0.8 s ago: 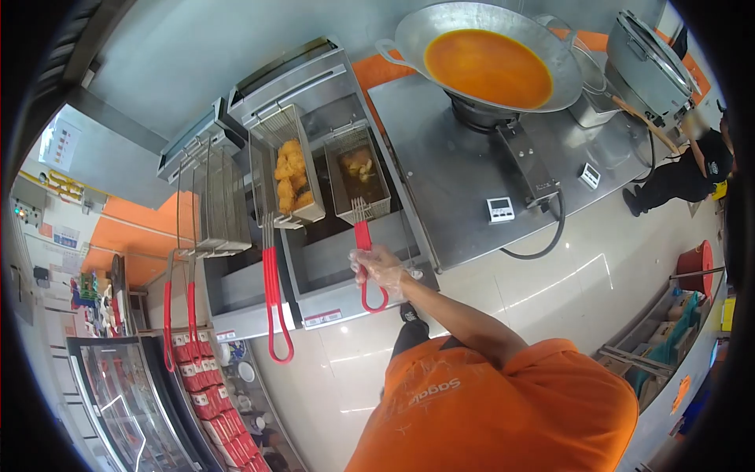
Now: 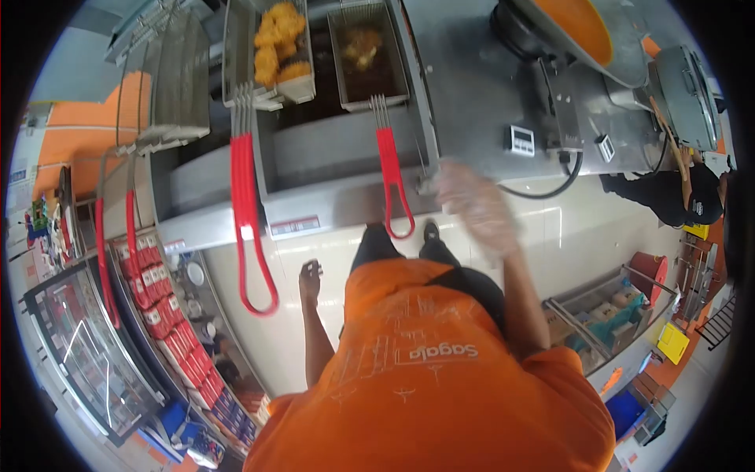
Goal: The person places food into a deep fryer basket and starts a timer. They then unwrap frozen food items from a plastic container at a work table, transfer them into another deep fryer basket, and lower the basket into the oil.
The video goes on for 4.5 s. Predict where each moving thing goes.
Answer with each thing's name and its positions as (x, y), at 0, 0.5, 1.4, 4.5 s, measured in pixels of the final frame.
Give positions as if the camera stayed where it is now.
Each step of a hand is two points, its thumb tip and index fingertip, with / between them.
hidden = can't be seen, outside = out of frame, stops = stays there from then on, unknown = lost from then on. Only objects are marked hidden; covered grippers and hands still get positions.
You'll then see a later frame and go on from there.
left hand: (314, 258)/(315, 257) (383, 306)/(378, 306) (382, 252)/(381, 246) unknown
right hand: (443, 185)/(442, 170) (551, 203)/(555, 187) (533, 210)/(536, 197) unknown

